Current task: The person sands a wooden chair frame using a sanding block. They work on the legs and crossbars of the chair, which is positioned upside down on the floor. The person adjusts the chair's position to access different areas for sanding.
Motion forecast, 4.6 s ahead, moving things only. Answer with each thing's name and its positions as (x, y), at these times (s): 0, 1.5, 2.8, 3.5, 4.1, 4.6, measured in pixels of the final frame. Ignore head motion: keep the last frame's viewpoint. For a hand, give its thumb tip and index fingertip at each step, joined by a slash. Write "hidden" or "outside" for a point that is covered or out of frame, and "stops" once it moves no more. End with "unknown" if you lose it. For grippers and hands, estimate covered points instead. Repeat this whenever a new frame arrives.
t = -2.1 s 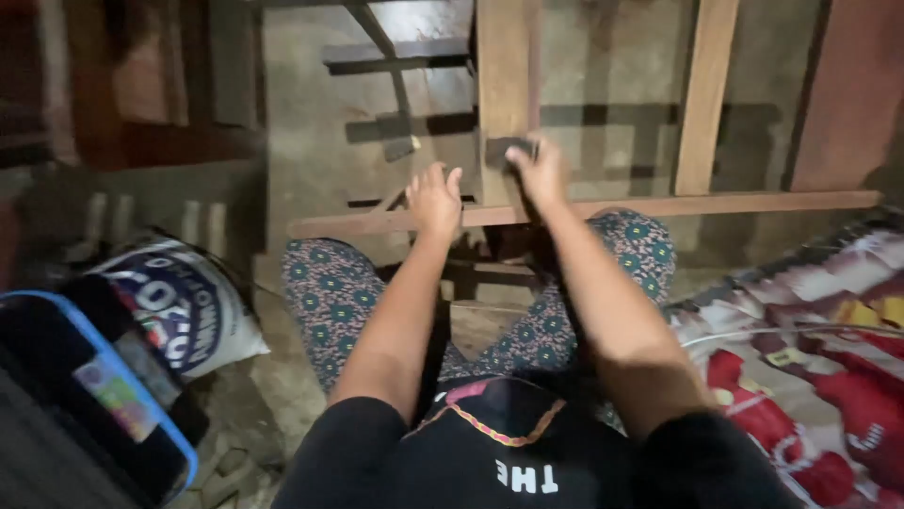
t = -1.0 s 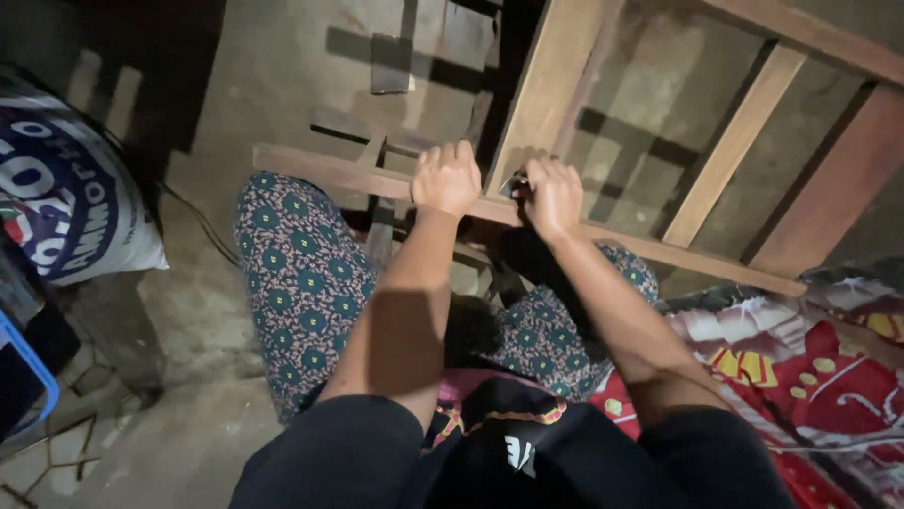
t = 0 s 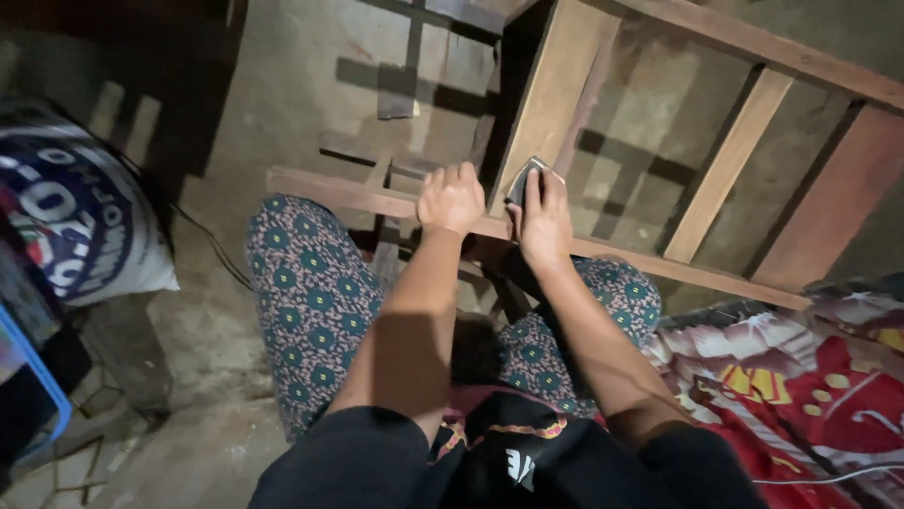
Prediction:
dark sanding block: (534, 184) (601, 36) (579, 30) (554, 95) (545, 127) (572, 94)
right hand: (509, 202)/(532, 170) (594, 64)/(590, 4) (566, 76)/(559, 21) (543, 123)/(540, 83) (534, 171)/(526, 118) (559, 132)/(553, 88)

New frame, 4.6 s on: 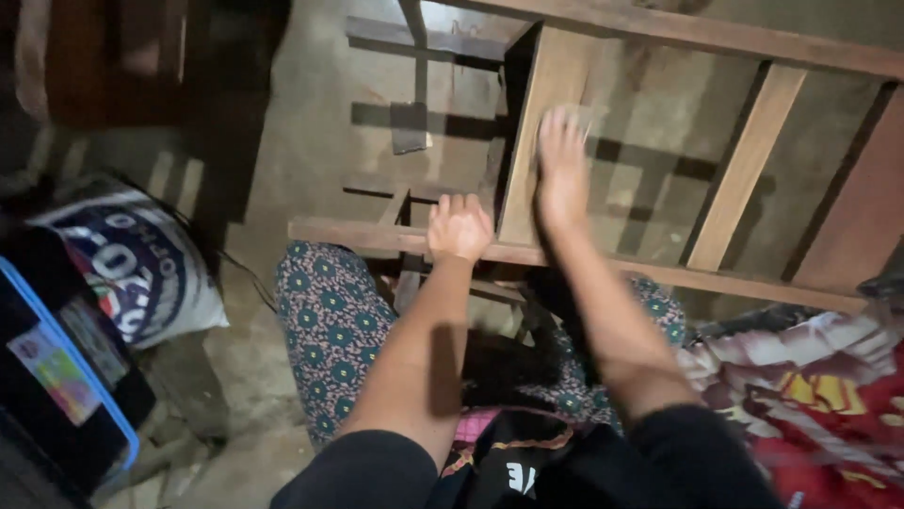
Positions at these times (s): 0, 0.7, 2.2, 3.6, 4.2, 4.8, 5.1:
dark sanding block: (566, 123) (539, 205) (564, 73) (547, 163) (556, 144) (560, 134) (560, 123)
right hand: (558, 160)/(547, 119) (537, 236)/(524, 192) (557, 117)/(544, 71) (547, 190)/(528, 150) (549, 176)/(534, 131) (545, 167)/(543, 121) (546, 161)/(539, 117)

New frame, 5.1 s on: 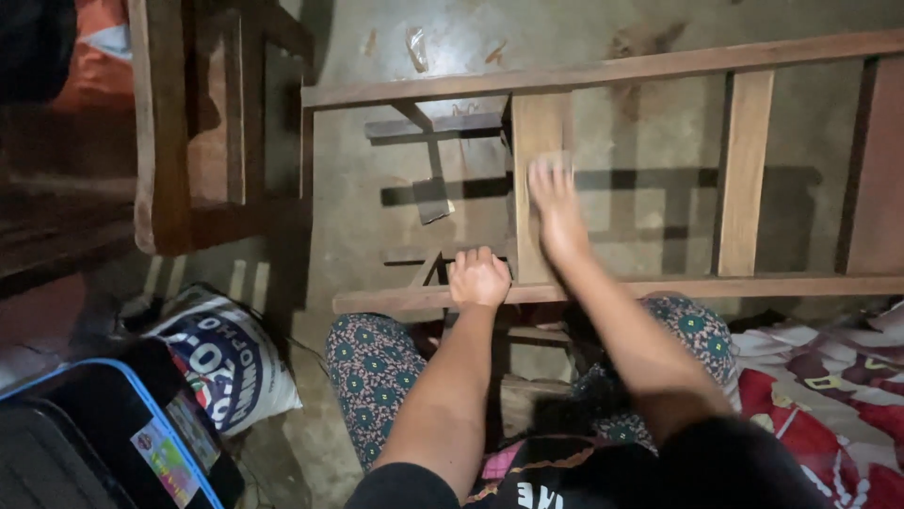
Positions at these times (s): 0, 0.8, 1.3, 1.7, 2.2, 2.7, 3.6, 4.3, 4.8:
dark sanding block: (551, 168) (538, 220) (533, 239) (542, 146) (551, 109) (549, 144) (548, 136) (524, 164) (534, 133)
right hand: (547, 204)/(531, 168) (539, 242)/(516, 210) (535, 261)/(516, 230) (548, 181)/(522, 143) (549, 135)/(532, 102) (550, 169)/(529, 134) (550, 167)/(528, 131) (525, 186)/(505, 158) (529, 159)/(516, 131)

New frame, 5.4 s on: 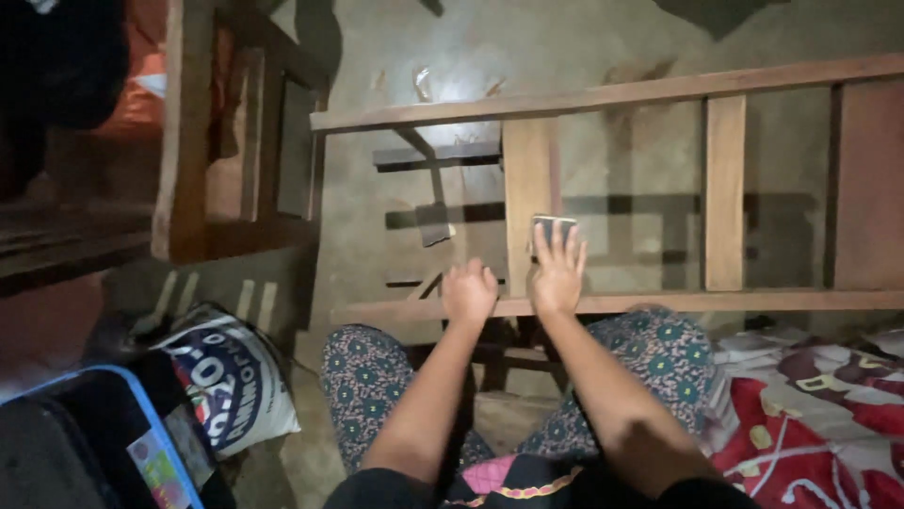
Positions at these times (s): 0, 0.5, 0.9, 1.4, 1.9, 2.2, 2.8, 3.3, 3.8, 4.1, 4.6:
dark sanding block: (554, 233) (558, 234) (546, 237) (549, 234) (545, 236) (543, 263) (537, 232) (526, 138) (540, 187) (549, 244) (505, 283)
left hand: (488, 270)/(480, 275) (640, 186)/(658, 134) (576, 172)/(583, 147) (533, 156)/(518, 118) (493, 266)/(474, 261) (501, 272)/(486, 263) (485, 267)/(478, 272) (485, 267)/(480, 272) (484, 269)/(479, 275) (482, 277)/(481, 276) (503, 291)/(489, 278)
right hand: (543, 262)/(535, 224) (541, 260)/(535, 234) (534, 263)/(529, 227) (537, 261)/(531, 224) (535, 261)/(533, 223) (539, 283)/(532, 253) (549, 258)/(523, 230) (527, 164)/(517, 130) (532, 204)/(527, 175) (557, 236)/(555, 227) (515, 278)/(521, 275)

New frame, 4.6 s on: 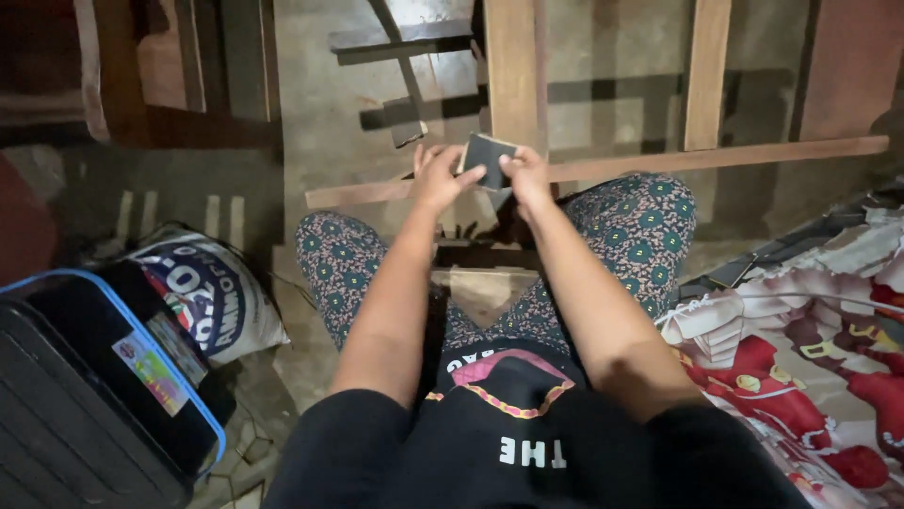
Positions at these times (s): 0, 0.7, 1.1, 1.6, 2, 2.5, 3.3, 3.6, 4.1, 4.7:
dark sanding block: (489, 160) (446, 142) (509, 143) (499, 135) (498, 111) (504, 140) (501, 83) (513, 134) (506, 97) (512, 121)
left hand: (487, 164)/(472, 154) (448, 156)/(445, 144) (491, 152)/(494, 142) (501, 142)/(483, 116) (498, 120)/(493, 97) (497, 136)/(501, 130) (507, 84)/(499, 81) (510, 123)/(515, 129) (514, 121)/(512, 111) (512, 103)/(505, 108)
right hand: (499, 156)/(504, 153) (566, 140)/(573, 165) (576, 137)/(575, 164) (569, 142)/(568, 168) (566, 140)/(569, 177) (549, 135)/(552, 166) (548, 148)/(546, 170) (546, 149)/(543, 172) (548, 145)/(548, 166) (544, 145)/(546, 165)

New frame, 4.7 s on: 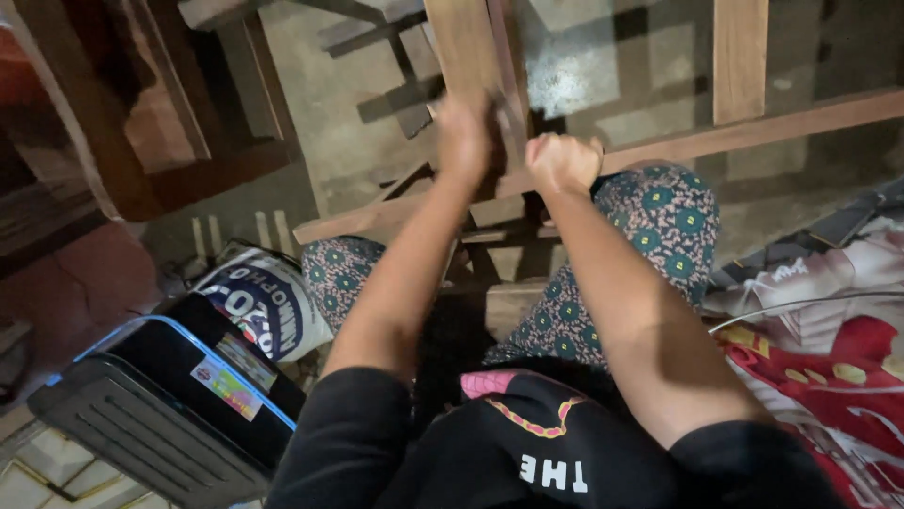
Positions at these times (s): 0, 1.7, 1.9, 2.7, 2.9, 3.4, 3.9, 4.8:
dark sanding block: (490, 120) (496, 89) (530, 134) (504, 93) (520, 140) (494, 131) (492, 118) (475, 144)
left hand: (483, 102)/(482, 104) (503, 90)/(502, 76) (546, 129)/(539, 129) (509, 104)/(500, 89) (517, 128)/(512, 116) (501, 130)/(504, 123) (496, 128)/(496, 103) (471, 130)/(471, 139)
right hand: (538, 136)/(548, 156) (565, 128)/(572, 157) (566, 127)/(573, 150) (569, 126)/(575, 153) stops

